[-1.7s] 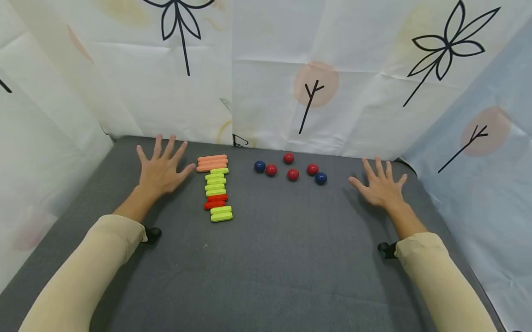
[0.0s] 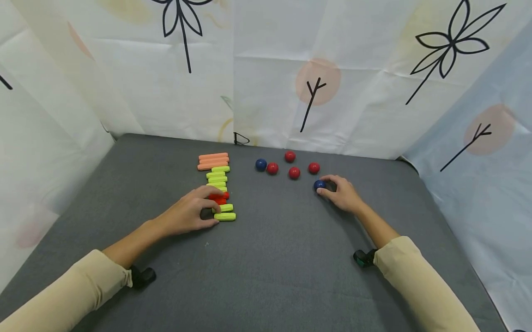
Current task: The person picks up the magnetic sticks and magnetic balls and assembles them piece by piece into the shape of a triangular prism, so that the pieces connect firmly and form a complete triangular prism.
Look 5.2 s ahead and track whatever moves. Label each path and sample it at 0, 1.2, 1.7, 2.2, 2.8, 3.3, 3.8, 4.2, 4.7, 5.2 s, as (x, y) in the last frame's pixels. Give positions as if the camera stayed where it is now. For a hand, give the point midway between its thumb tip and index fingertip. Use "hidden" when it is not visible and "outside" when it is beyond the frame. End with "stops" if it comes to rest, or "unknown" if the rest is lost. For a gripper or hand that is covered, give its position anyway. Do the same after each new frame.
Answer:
blue magnetic ball: (320, 186) (285, 215) (286, 217) (286, 216) (285, 216) (288, 214) (290, 209) (292, 208) (295, 210) (296, 213)
blue magnetic ball: (261, 165) (261, 165) (261, 165) (261, 165) (261, 168) (260, 186) (259, 200) (260, 200) (268, 192) (274, 191)
yellow-green magnetic stick: (225, 217) (266, 216) (270, 217) (270, 216) (269, 216) (271, 212) (275, 205) (276, 205) (281, 201) (284, 200)
left hand: (216, 220) (259, 219) (262, 207) (259, 168) (262, 166) (261, 183) (260, 197) (261, 198) (244, 200) (220, 213)
right hand: (319, 185) (283, 217) (284, 218) (284, 218) (283, 217) (285, 215) (288, 210) (288, 209) (293, 211) (295, 214)

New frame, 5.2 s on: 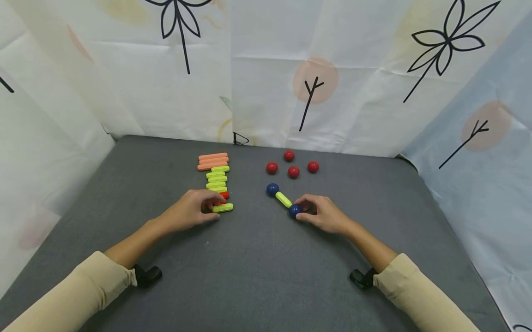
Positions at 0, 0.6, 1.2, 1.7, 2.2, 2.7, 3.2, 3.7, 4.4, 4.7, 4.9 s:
yellow-green magnetic stick: (223, 207) (249, 211) (279, 212) stops
red magnetic stick: hidden hidden (219, 202) (220, 203) (220, 203) (243, 204) (266, 196) stops
red magnetic ball: (272, 168) (272, 168) (272, 168) (272, 168) (272, 168) (272, 168) (272, 168) (272, 168) (273, 168) (269, 175) (263, 184)
left hand: (220, 213) (246, 210) (276, 209) (244, 201) (217, 204) (241, 203) (263, 195) (264, 171) (274, 164) (270, 171) (264, 180)

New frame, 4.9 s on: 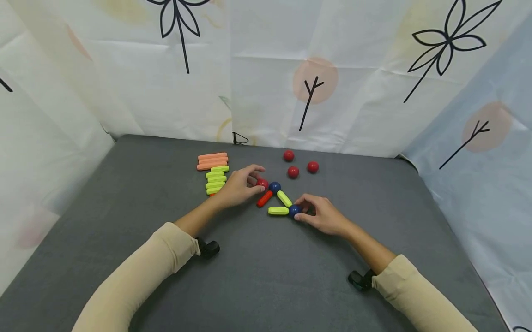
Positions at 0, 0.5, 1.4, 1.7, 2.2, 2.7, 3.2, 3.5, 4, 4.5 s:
red magnetic ball: (263, 184) (257, 210) (261, 212) stops
red magnetic stick: (217, 196) (217, 196) (217, 196) (217, 196) (217, 196) (217, 196) (217, 196) (217, 196) (220, 199) (251, 186)
left hand: (263, 180) (258, 208) (261, 206) (261, 206) (261, 206) (265, 207) (238, 194) (222, 192) (221, 199) (251, 189)
right hand: (293, 213) (294, 213) (275, 187) (273, 187) (276, 188) (280, 187) (291, 209) stops

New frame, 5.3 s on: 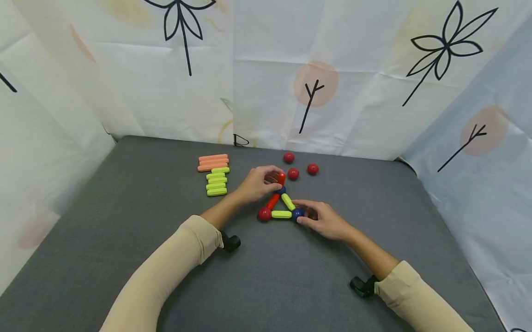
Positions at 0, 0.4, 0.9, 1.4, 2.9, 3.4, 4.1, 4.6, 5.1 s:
yellow-green magnetic stick: (217, 192) (218, 192) (219, 192) (235, 195) (266, 203) stops
red magnetic ball: (313, 169) (313, 169) (313, 169) (313, 169) (313, 169) (313, 169) (308, 164) (285, 172) (282, 170)
left hand: (281, 182) (247, 180) (220, 190) (237, 191) (265, 215) stops
right hand: (294, 212) (294, 212) (294, 213) (294, 212) (295, 209) (314, 166) (304, 163) (283, 171) (282, 167)

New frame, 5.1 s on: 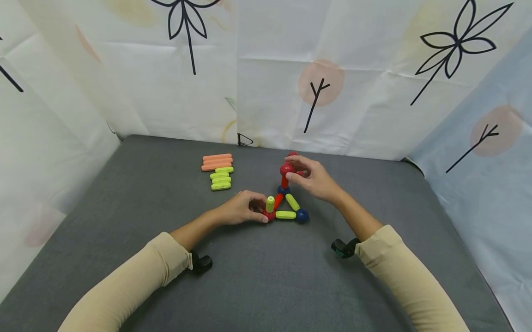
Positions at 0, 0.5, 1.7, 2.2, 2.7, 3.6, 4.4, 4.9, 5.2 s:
red magnetic ball: (299, 173) (297, 174) (276, 190) (273, 195) stops
left hand: (269, 215) (268, 216) (268, 216) (268, 216) (268, 216) (263, 212) (215, 165) (212, 167) (209, 165)
right hand: (287, 167) (298, 168) (276, 191) (274, 196) (297, 206) (300, 214) stops

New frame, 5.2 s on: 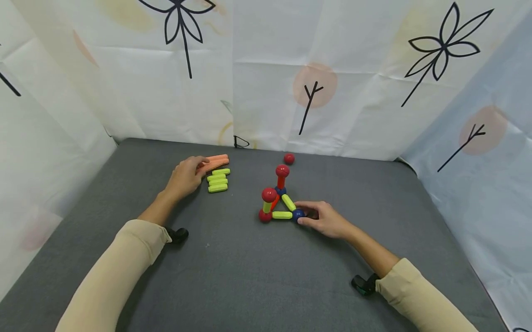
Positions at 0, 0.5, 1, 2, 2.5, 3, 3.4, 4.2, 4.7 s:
long orange magnetic stick: (210, 167) (246, 178) (273, 183) (276, 186) (276, 186) (276, 186) (276, 186) hidden hidden
yellow-green magnetic stick: (218, 188) (218, 188) (218, 188) (218, 188) (219, 188) (231, 188) (260, 178) (277, 183) (275, 183)
left hand: (206, 166) (244, 180) (267, 194) (227, 174) (214, 185) (228, 186) (255, 174) (273, 176) (266, 205)

